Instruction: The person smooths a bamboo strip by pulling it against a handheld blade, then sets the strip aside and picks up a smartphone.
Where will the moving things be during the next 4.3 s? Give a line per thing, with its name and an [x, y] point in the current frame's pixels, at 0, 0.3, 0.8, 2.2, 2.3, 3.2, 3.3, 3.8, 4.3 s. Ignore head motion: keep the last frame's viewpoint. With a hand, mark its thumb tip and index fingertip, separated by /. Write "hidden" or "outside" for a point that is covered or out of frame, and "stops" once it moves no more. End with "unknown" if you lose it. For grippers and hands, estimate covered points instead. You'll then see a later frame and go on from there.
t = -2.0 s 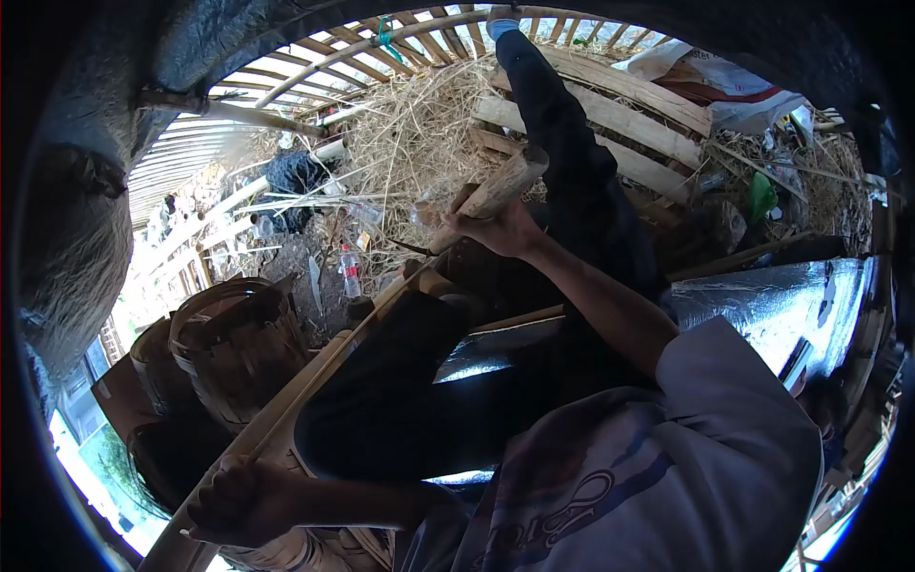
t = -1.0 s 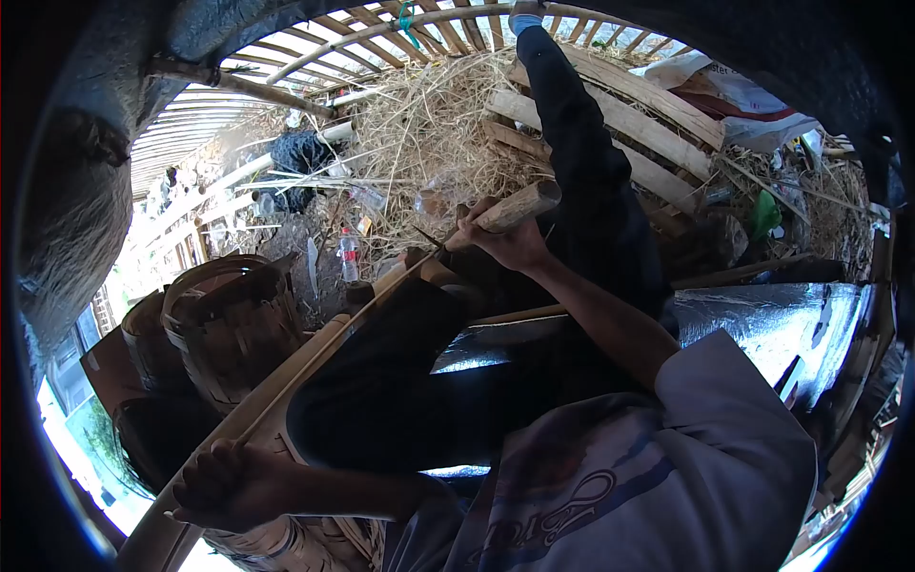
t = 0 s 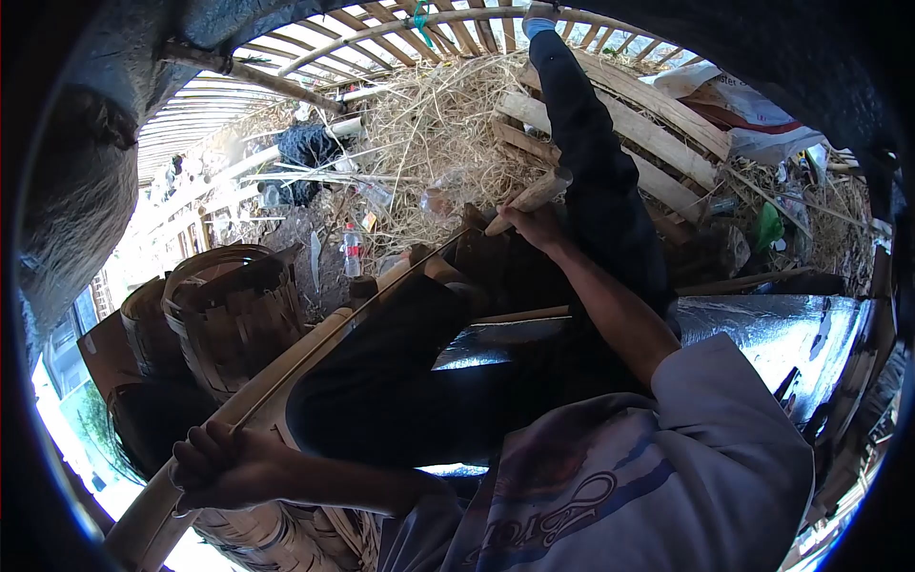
knife with thick wooden handle: [520, 206] [521, 206] [522, 205] [501, 210] [495, 218] [497, 200] [495, 216] [503, 193] [527, 190]
right hand: [502, 209]/[506, 206] [502, 209]/[507, 207] [503, 206]/[509, 203] [470, 224]/[470, 219] [470, 231]/[471, 223] [471, 217]/[474, 213] [473, 226]/[475, 221] [483, 215]/[485, 214] [514, 186]/[517, 190]

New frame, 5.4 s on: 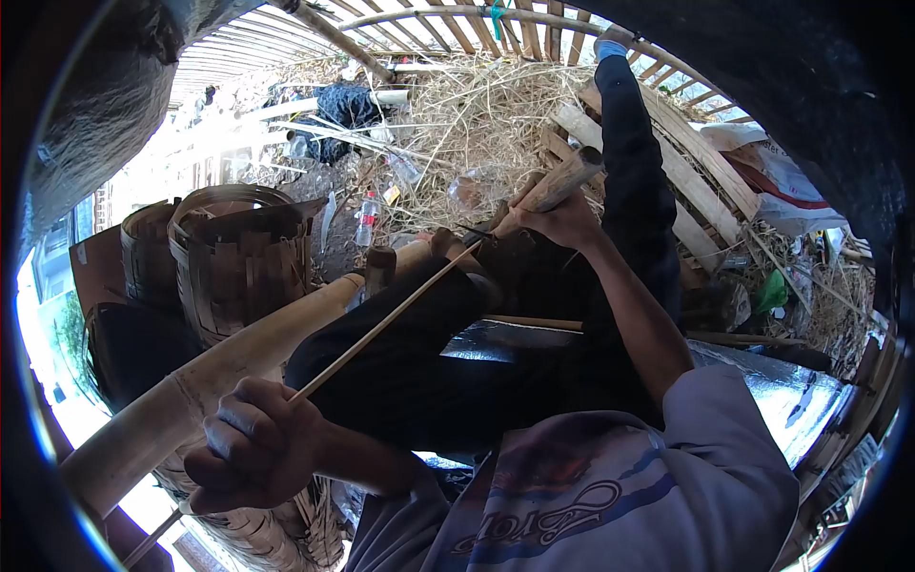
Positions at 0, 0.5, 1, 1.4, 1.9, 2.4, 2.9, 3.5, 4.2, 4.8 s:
thin bamboo strip: [367, 336] [378, 335] [386, 325] [389, 324] [380, 325] [336, 339] [327, 359] [344, 351] [422, 294] [439, 318]
knife with thick wooden handle: [539, 197] [540, 196] [553, 175] [532, 194] [562, 189] [559, 208] [560, 231] [550, 212] [568, 211] [558, 220]
left hand: [190, 502]/[244, 473] [196, 504]/[255, 478] [193, 491]/[252, 467] [192, 498]/[254, 472] [205, 487]/[256, 470] [185, 464]/[196, 421] [197, 483]/[208, 438] [203, 487]/[228, 454] [197, 464]/[228, 425] [172, 474]/[208, 445]
right hand: [518, 214]/[524, 205] [518, 221]/[524, 208] [535, 196]/[545, 187] [508, 224]/[518, 208] [528, 193]/[537, 190] [544, 207]/[550, 206] [529, 231]/[536, 229] [526, 211]/[533, 210] [545, 215]/[551, 213] [534, 227]/[543, 220]

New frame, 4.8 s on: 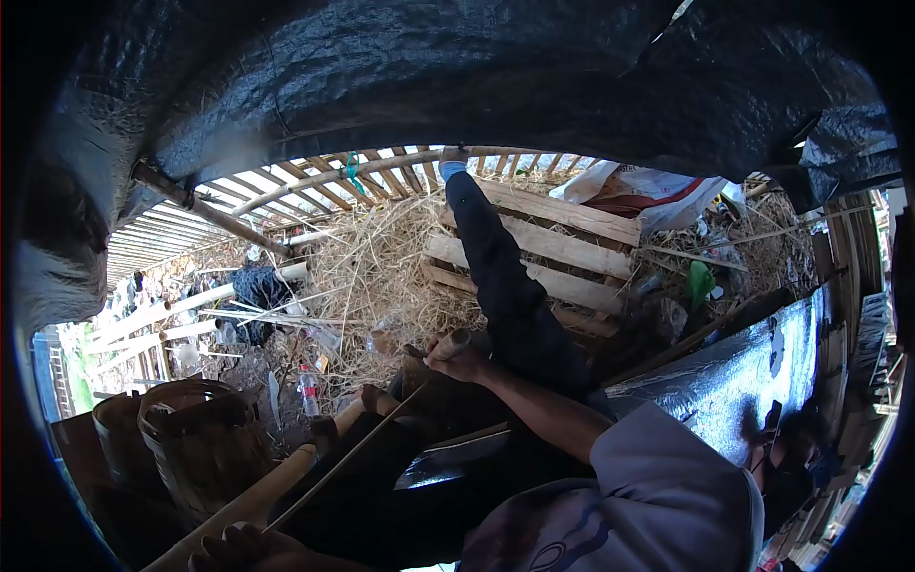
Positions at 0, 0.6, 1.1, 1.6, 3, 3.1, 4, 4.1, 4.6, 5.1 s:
thin bamboo strip: [340, 463] [332, 464] [322, 468] hidden [302, 483] [304, 483] [301, 477] [305, 487] [307, 476] [313, 472]
knife with thick wooden handle: [445, 349] [448, 343] [448, 344] [423, 447] [444, 348] [435, 359] [438, 353] [449, 344] [470, 325] [459, 334]
left hand: outside/[215, 561] outside/[218, 557] outside/[201, 549] unknown
right hand: [427, 363]/[432, 354] [428, 359]/[434, 356] [425, 359]/[431, 356] [375, 452]/[391, 447] [410, 360]/[417, 362] [400, 367]/[407, 370] [406, 364]/[415, 363] [416, 351]/[426, 352] [440, 324]/[450, 327] [427, 345]/[436, 345]

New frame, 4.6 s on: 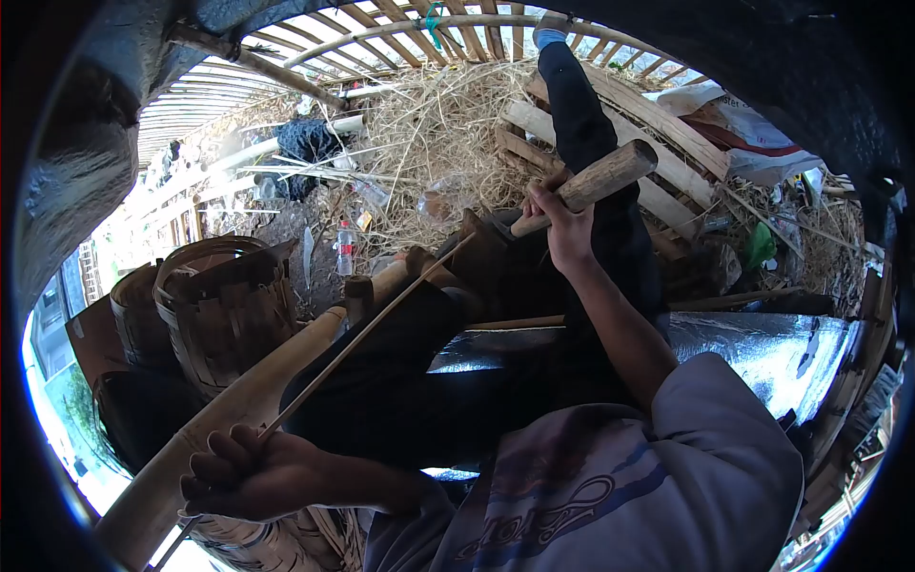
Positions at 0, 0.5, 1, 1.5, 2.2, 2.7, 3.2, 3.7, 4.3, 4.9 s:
thin bamboo strip: [340, 357] [351, 355] [354, 375] [356, 374] [363, 371] [368, 368] [379, 370] stops
knife with thick wooden handle: [569, 197] [552, 204] [513, 247] [523, 241] [524, 239] [524, 223] [523, 217] [530, 224] [514, 211] [523, 211]
left hand: [183, 494]/[212, 473] [193, 501]/[228, 468] [229, 535]/[259, 497] [225, 521]/[261, 491] [229, 532]/[267, 500] [231, 528]/[272, 502] [228, 532]/[272, 509] [232, 533]/[276, 514] stops
right hand: [534, 188]/[545, 194] [511, 209]/[522, 211] [473, 258]/[487, 259] [489, 246]/[497, 250] [488, 249]/[498, 251] [497, 241]/[503, 240] [498, 238]/[503, 238] [501, 235]/[504, 236] [485, 239]/[492, 238] [495, 229]/[500, 232]

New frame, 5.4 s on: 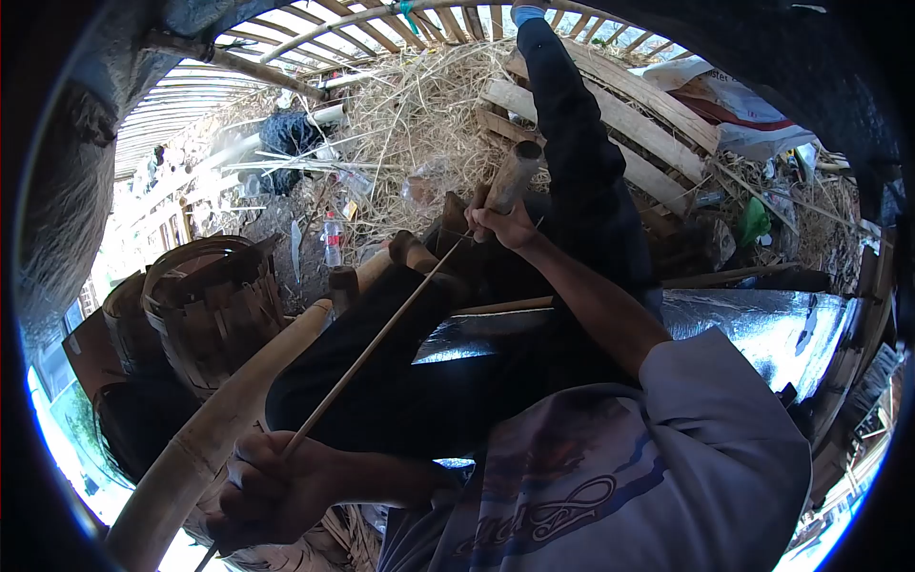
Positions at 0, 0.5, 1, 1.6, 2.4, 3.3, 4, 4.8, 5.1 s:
thin bamboo strip: [355, 366] [354, 365] [350, 359] [343, 362] [335, 365] [326, 339] [208, 225] [353, 229] [378, 249]
knife with thick wooden handle: [503, 190] [479, 209] [518, 176] [516, 169] [523, 163] [526, 163] [532, 170] [559, 175] [566, 195]
right hand: [474, 212]/[480, 216] [466, 211]/[474, 213] [492, 186]/[497, 185] [495, 178]/[497, 179] [500, 170]/[502, 181] [504, 165]/[507, 179] [509, 171]/[510, 189] [532, 164]/[544, 169] [532, 185]/[544, 192]

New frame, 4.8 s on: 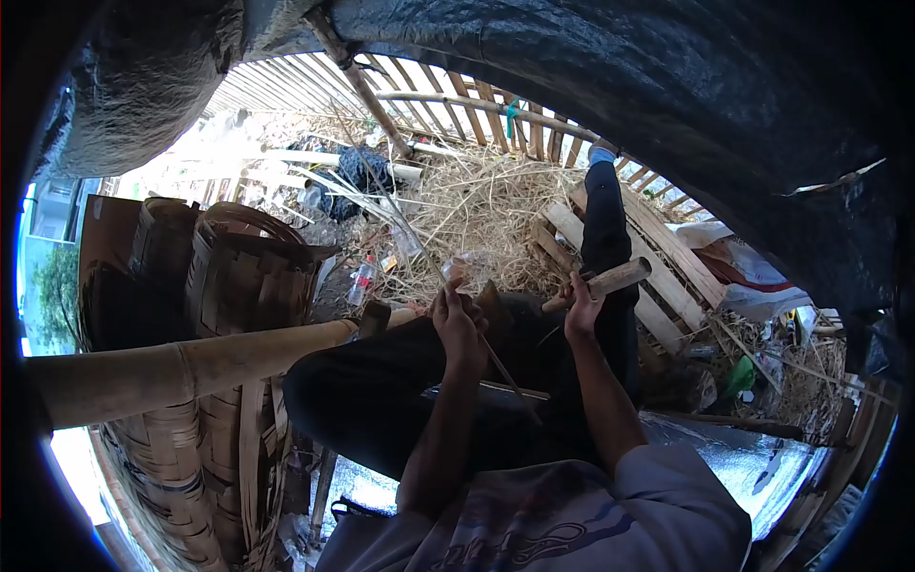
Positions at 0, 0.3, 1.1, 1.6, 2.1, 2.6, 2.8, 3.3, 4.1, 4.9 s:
thin bamboo strip: [433, 267] [450, 289] [437, 308] [451, 284] [441, 304] [417, 348] [364, 402] [248, 330] [363, 271] [401, 285]
knife with thick wooden handle: [589, 289] [594, 298] [511, 423] [482, 371] [524, 274] [568, 327] [568, 347] [507, 320] [579, 220] [563, 231]
left hand: [447, 288]/[460, 282] [449, 301]/[463, 301] [439, 334]/[454, 342] [445, 332]/[458, 339] [441, 333]/[452, 342] [414, 364]/[428, 351] [339, 394]/[382, 385] [248, 328]/[285, 347] [401, 259]/[406, 250] [406, 270]/[415, 257]
right hand: [573, 274]/[580, 281] [574, 284]/[579, 292] [477, 431]/[494, 420] [454, 372]/[464, 359] [496, 284]/[504, 282] [526, 345]/[537, 352] [529, 378]/[542, 377] [524, 350]/[524, 329] [574, 255]/[587, 240] [565, 263]/[580, 243]

